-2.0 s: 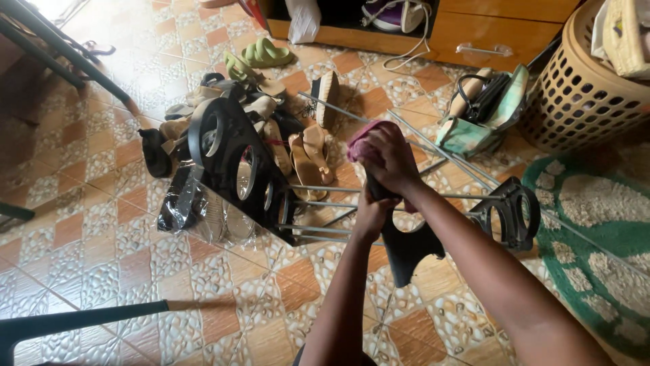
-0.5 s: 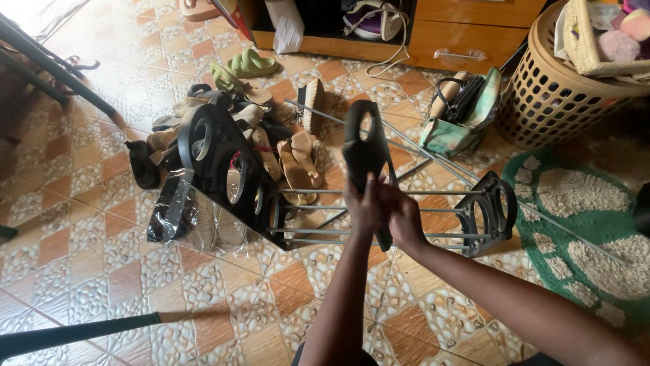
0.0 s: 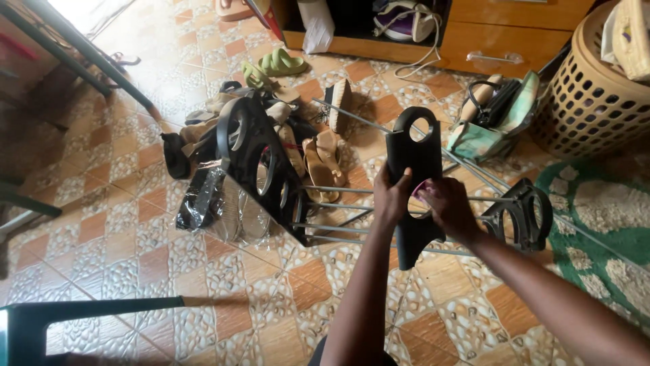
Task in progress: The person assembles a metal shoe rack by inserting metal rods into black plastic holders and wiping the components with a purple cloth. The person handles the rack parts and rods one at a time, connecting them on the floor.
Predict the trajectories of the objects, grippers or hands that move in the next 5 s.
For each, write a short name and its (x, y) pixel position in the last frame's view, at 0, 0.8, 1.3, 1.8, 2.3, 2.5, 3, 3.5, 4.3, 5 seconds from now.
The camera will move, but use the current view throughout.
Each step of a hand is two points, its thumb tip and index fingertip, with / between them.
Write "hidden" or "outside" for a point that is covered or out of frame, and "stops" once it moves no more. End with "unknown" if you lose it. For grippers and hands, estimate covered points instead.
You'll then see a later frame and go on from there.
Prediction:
black plastic rack panel with two holes: (414, 183) (386, 151) (370, 147) (376, 147) (407, 160) (413, 157) (445, 170) (433, 167) (425, 156) (431, 172)
purple cloth: (421, 190) (437, 189) (443, 149) (400, 172) (388, 174) (379, 178) (404, 124) (393, 149) (377, 105) (426, 98)
left hand: (409, 167)/(404, 157) (364, 157)/(368, 157) (355, 164)/(365, 152) (350, 169)/(365, 149) (362, 168)/(393, 158) (364, 170)/(394, 162) (395, 173)/(397, 161) (394, 175)/(396, 170) (384, 173)/(385, 165) (402, 179)/(405, 171)
right hand: (427, 200)/(421, 192) (422, 182)/(427, 171) (449, 155)/(443, 143) (396, 194)/(390, 185) (390, 203)/(381, 187) (391, 196)/(385, 181) (404, 143)/(406, 132) (390, 154)/(391, 151) (371, 120)/(384, 123) (435, 99)/(434, 88)

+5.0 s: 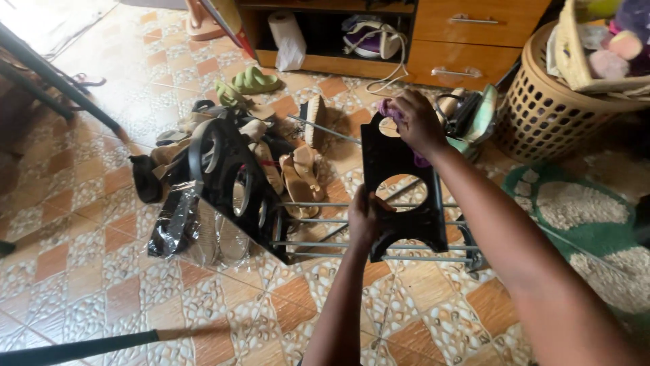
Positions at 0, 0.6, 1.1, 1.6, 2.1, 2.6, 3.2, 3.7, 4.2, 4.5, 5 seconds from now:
black plastic rack panel with two holes: (402, 183) (379, 172) (356, 163) (372, 161) (396, 154) (429, 155) (435, 157) (449, 153) (491, 155) (584, 138) (588, 166)
purple cloth: (392, 112) (389, 145) (382, 197) (414, 200) (524, 192) (507, 195) (521, 224) (519, 213) (536, 191) (626, 227) (592, 211)
partly assembled shoe rack: (333, 230) (333, 230) (333, 230) (333, 230) (333, 230) (333, 230) (333, 230) (333, 230) (333, 230) (333, 230) (371, 234)
left hand: (376, 191)/(377, 184) (365, 188)/(368, 185) (347, 191)/(342, 183) (358, 189)/(358, 183) (371, 185)/(373, 178) (409, 183)/(412, 181) (412, 183)/(415, 180) (425, 180)/(430, 179) (448, 173)/(452, 176) (518, 159)/(503, 142) (510, 223)/(499, 215)
right hand: (400, 113)/(398, 102) (400, 151)/(396, 143) (387, 205)/(391, 201) (425, 198)/(439, 197) (533, 171)/(528, 176) (498, 191)/(497, 182) (504, 239)/(527, 213) (514, 211)/(518, 199) (559, 156)/(536, 161) (595, 175)/(584, 169) (587, 197)/(587, 198)

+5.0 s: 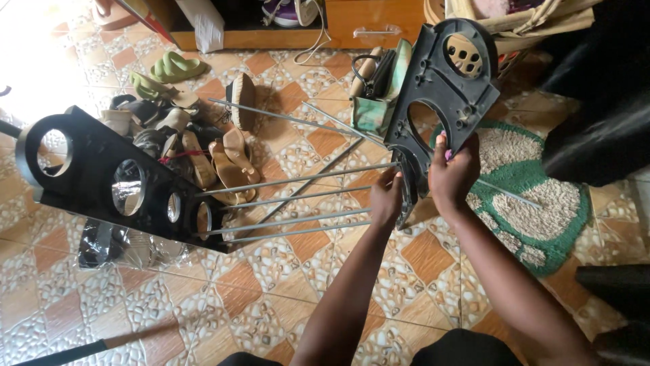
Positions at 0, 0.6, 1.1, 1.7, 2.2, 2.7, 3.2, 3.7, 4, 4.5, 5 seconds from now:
black plastic rack panel with two holes: (439, 110) (447, 114) (454, 113) (466, 112) (460, 113) (464, 121) (460, 111) (447, 118) (445, 120) (459, 116) (464, 106)
purple cloth: (447, 150) (448, 163) (446, 164) (450, 173) (441, 157) (454, 159) (446, 154) (437, 158) (438, 157) (445, 150) (440, 181)
partly assembled shoe rack: (284, 205) (289, 202) (286, 204) (288, 205) (289, 198) (288, 203) (292, 183) (293, 193) (298, 195) stops
left hand: (399, 174)/(394, 168) (412, 165)/(414, 164) (414, 161)/(422, 166) (393, 154)/(394, 150) (408, 133)/(417, 134) (407, 141)/(414, 140) (387, 164)/(401, 172) (414, 172)/(425, 179) (419, 171)/(426, 172) (413, 166)/(421, 169) (416, 122)/(419, 125)
right hand: (440, 138)/(444, 139) (442, 149)/(448, 147) (440, 156)/(445, 154) (449, 152)/(450, 152) (438, 158)/(441, 157) (449, 156)/(448, 161) (443, 154)/(444, 162) (436, 155)/(439, 158) (438, 164)/(443, 169) (441, 157)/(442, 161) (428, 166)/(448, 146)

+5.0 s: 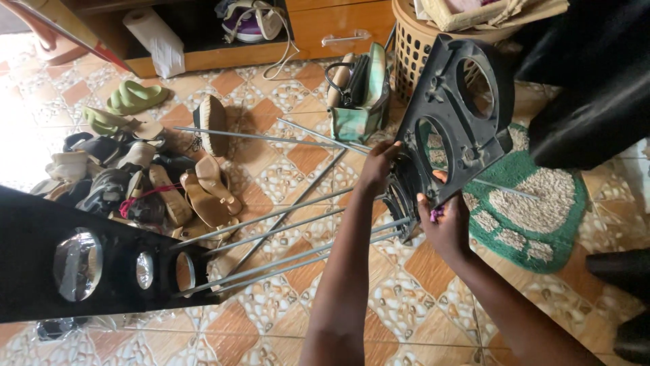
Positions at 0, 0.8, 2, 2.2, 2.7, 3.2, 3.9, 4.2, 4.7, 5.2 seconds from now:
black plastic rack panel with two holes: (449, 127) (433, 147) (404, 111) (435, 129) (429, 132) (431, 133) (431, 129) (429, 129) (425, 139) (430, 133)
purple cloth: (436, 215) (430, 231) (442, 191) (449, 203) (443, 204) (440, 203) (437, 203) (435, 203) (436, 202) (434, 208)
partly assembled shoe rack: (279, 244) (282, 248) (307, 275) (301, 288) (302, 285) (304, 268) (297, 268) (289, 272) (290, 270) (297, 279)
left hand: (398, 145)/(402, 146) (392, 157)/(396, 155) (374, 146)/(376, 142) (378, 152)/(377, 145) (390, 164)/(376, 145) (382, 156)/(380, 150) (379, 159)/(361, 142) (381, 161)/(369, 137) (372, 156)/(365, 143) (375, 160)/(375, 144)
right hand: (420, 199)/(439, 175) (420, 202)/(431, 185) (417, 179)/(420, 181) (426, 190)/(426, 191) (420, 191)/(424, 196) (418, 191)/(419, 189) (415, 192)/(416, 188) (413, 192)/(414, 186) (413, 191)/(414, 183) (410, 192)/(411, 189)

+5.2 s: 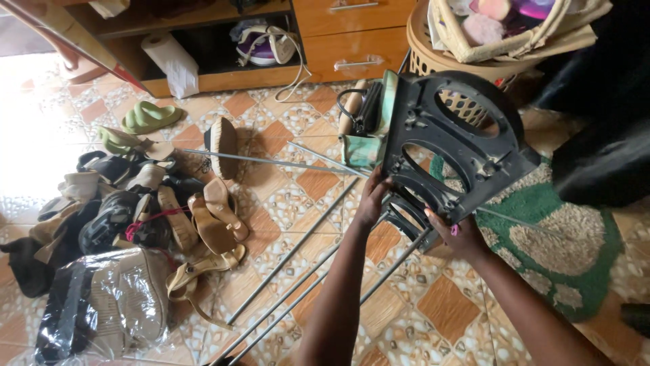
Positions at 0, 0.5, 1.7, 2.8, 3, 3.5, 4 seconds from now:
black plastic rack panel with two holes: (449, 153) (448, 152) (435, 181) (450, 152) (448, 156) (447, 147) (440, 144)
purple cloth: (454, 230) (463, 234) hidden hidden hidden (419, 198) hidden
partly assembled shoe rack: (310, 303) (301, 315) (303, 301) (299, 306) (298, 300) (301, 296) (312, 307)
left hand: (391, 179)/(391, 162) (374, 174)/(374, 163) (375, 178)/(380, 171) (391, 182)/(387, 168) (390, 180)/(390, 170) (393, 186)/(389, 167) (405, 183)/(392, 161)
right hand: (428, 213)/(429, 210) (488, 172)/(452, 177) (403, 183)/(387, 164) (413, 187)/(418, 171) (414, 187)/(416, 172) (412, 190)/(412, 184) (415, 185)/(423, 175)

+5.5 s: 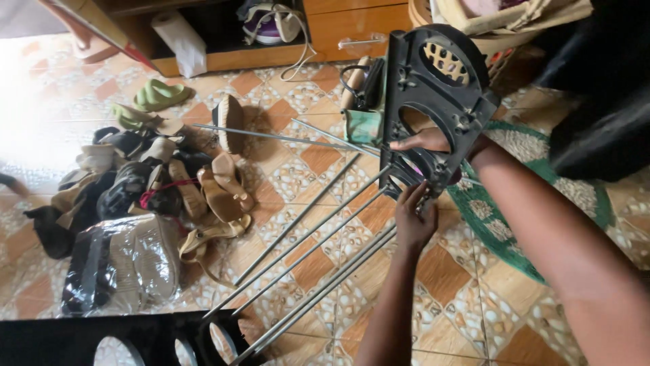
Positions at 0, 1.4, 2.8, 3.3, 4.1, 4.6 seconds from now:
black plastic rack panel with two holes: (432, 114) (418, 117) (404, 115) (402, 113) (384, 112) (384, 112)
purple cloth: (416, 171) (470, 201) (405, 185) (407, 190) (425, 246) (418, 250)
partly assembled shoe rack: (303, 272) (296, 287) (295, 283) (296, 279) (290, 273) (290, 273)
loose metal rod: (371, 153) (371, 153) (371, 153) (371, 153) (371, 153) (417, 181)
left hand: (429, 198)/(422, 183) (365, 182)/(360, 180) (424, 189)/(408, 177) (425, 193)/(415, 192) (411, 238)/(414, 235) (398, 234)/(405, 235)
right hand: (393, 145)/(391, 130) (464, 197)/(478, 175) (426, 187)/(429, 177) (427, 181)/(430, 178) (485, 222)/(494, 205) (474, 214)/(482, 198)

